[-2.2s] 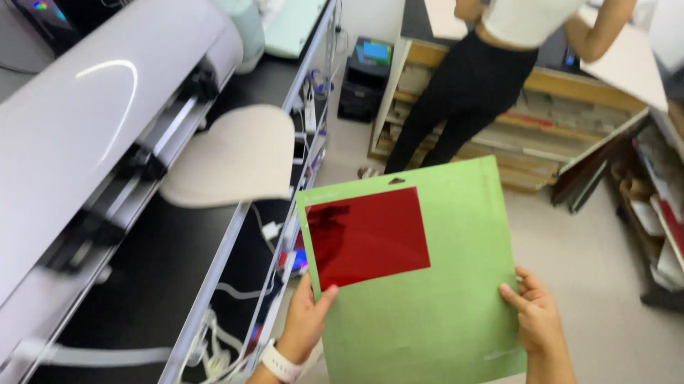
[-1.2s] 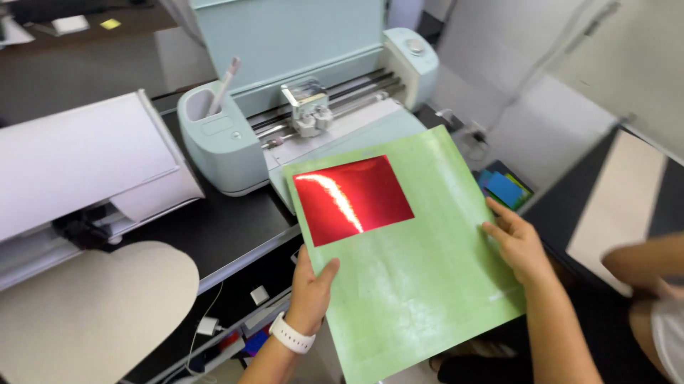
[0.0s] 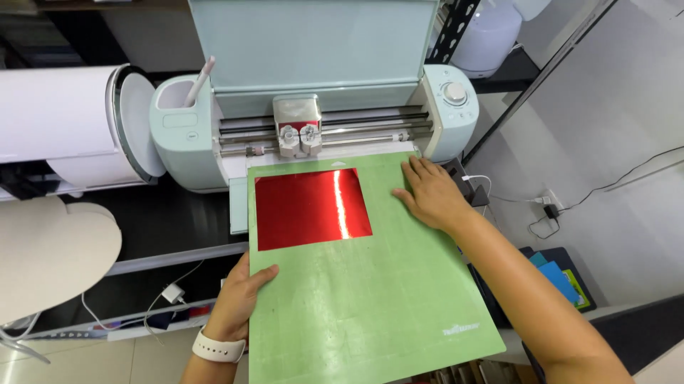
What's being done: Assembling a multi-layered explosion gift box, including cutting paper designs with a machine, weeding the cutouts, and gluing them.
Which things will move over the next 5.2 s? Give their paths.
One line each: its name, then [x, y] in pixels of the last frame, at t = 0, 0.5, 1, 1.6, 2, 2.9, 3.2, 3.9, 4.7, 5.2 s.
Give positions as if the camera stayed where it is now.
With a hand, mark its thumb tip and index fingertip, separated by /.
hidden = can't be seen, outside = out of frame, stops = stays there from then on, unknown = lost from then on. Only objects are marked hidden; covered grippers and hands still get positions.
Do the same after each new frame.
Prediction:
green cutting mat with red foil: [358, 256] [358, 240] [356, 239] [355, 242] stops
left hand: [277, 266]/[278, 243] [277, 249]/[282, 243] [275, 249]/[280, 242] [268, 276]/[281, 265] [232, 287]/[267, 286] [248, 290]/[260, 284] [251, 292]/[266, 285] [252, 301]/[264, 295] [254, 309]/[258, 304] [255, 305]/[270, 299]
right hand: [396, 191]/[405, 163] [389, 171]/[401, 149] [450, 95]/[463, 80] [452, 96]/[450, 83] [455, 97]/[449, 83] [453, 98]/[462, 89] [454, 99]/[464, 82] [455, 98]/[460, 84] [451, 96]/[466, 90] [453, 99]/[463, 84]

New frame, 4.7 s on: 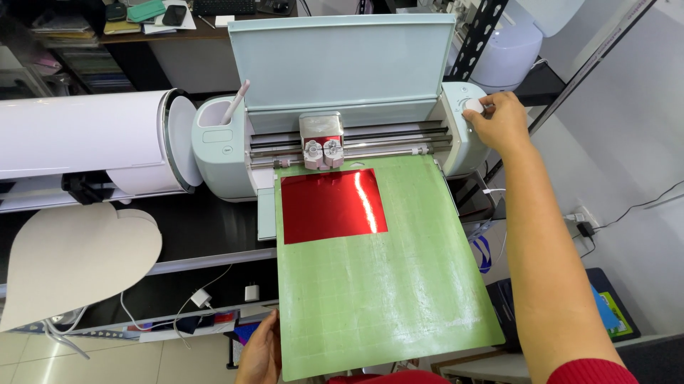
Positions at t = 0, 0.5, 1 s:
left hand: [274, 312]/[278, 309] [275, 308]/[290, 304] [302, 314]/[304, 296]
right hand: [465, 111]/[481, 105] [468, 113]/[478, 99] [513, 114]/[504, 95]

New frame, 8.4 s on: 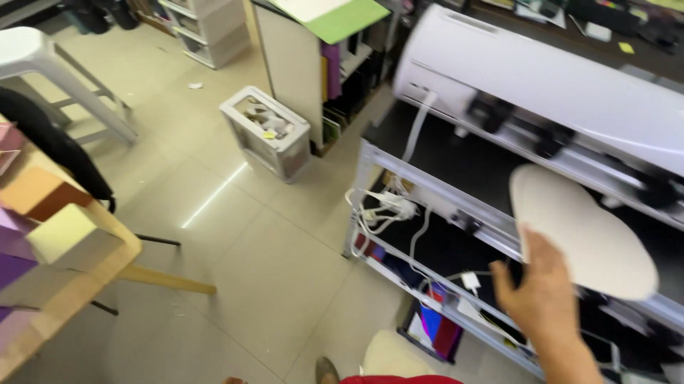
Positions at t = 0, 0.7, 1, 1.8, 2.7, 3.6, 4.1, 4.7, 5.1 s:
worn green cutting mat: [340, 15] [340, 15] [340, 15] [340, 15] [340, 15] [340, 15] [325, 11] [324, 3] outside
white cardstock sheet with cut shapes: [308, 6] [308, 6] [308, 6] [308, 6] outside outside outside outside outside
right hand: [500, 265]/[523, 230] [224, 180]/[213, 162] [223, 134]/[219, 121] [313, 17]/[310, 9] [305, 17]/[305, 3] outside outside outside outside

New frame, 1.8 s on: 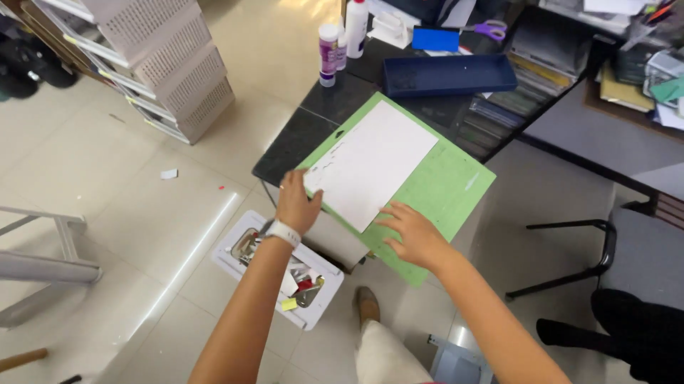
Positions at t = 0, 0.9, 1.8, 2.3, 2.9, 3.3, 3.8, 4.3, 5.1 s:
worn green cutting mat: [398, 181] [398, 181] [398, 181] [387, 180] [388, 176] [386, 170] [380, 171] [379, 174] [378, 178]
white cardstock sheet with cut shapes: [370, 163] [373, 162] [369, 145] [411, 53] outside outside [466, 42] stops
left hand: [317, 192]/[305, 171] [319, 176]/[309, 176] [377, 181]/[370, 175] [409, 202]/[387, 166] [411, 202]/[388, 165] [408, 203]/[387, 161] [376, 197]/[373, 181] [331, 226]/[309, 229] [324, 223]/[314, 225]
right hand: [386, 242]/[377, 223] [371, 242]/[361, 195] [408, 164]/[389, 149] [437, 86]/[432, 90] outside/[453, 0] outside [493, 64]/[483, 44] [404, 82]/[397, 72] [398, 70]/[394, 64]

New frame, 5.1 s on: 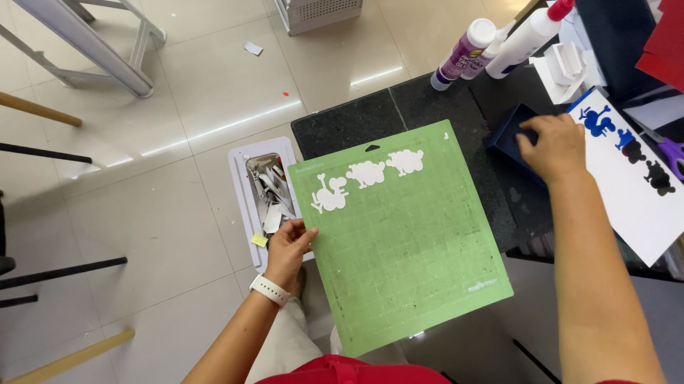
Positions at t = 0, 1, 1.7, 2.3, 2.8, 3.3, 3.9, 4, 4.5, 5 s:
white paper figure cutout: [329, 195] [333, 196] [341, 188] [344, 188] [356, 183] [357, 189] [354, 198] [356, 195] [343, 200] [327, 205]
left hand: [313, 230]/[306, 221] [328, 225]/[326, 213] [331, 227]/[313, 195] [331, 230]/[317, 199] [328, 236]/[321, 195] [327, 209]/[329, 194] [346, 211]/[340, 194] [351, 213]/[342, 192] [341, 217]/[320, 185] [325, 222]/[315, 200]
right hand: [518, 135]/[519, 126] [325, 216]/[333, 194] [337, 204]/[338, 206] [342, 201]/[346, 202] [367, 189]/[371, 191] [358, 203]/[360, 206] [518, 150]/[529, 154] [515, 143]/[530, 149] [515, 140]/[542, 140] [518, 157]/[542, 133]

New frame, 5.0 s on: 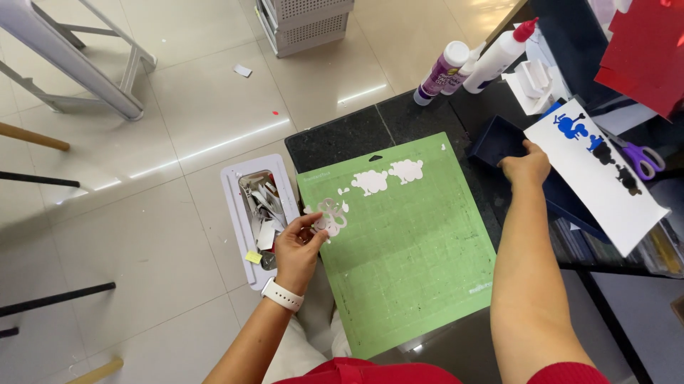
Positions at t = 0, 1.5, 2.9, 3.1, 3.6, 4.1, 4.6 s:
white paper figure cutout: [329, 217] [369, 217] [348, 216] stops
black outline paper cutout: hidden [375, 214] [350, 211] stops
left hand: [329, 233]/[318, 212] [365, 232]/[362, 201] [347, 221]/[327, 192] [333, 216]/[326, 195] [336, 211]/[335, 210] stops
right hand: [505, 167]/[524, 144] [388, 215]/[396, 202] [365, 216]/[377, 200] [365, 218]/[376, 202] [366, 215]/[372, 203] [364, 216]/[369, 205] [371, 201]/[374, 196]

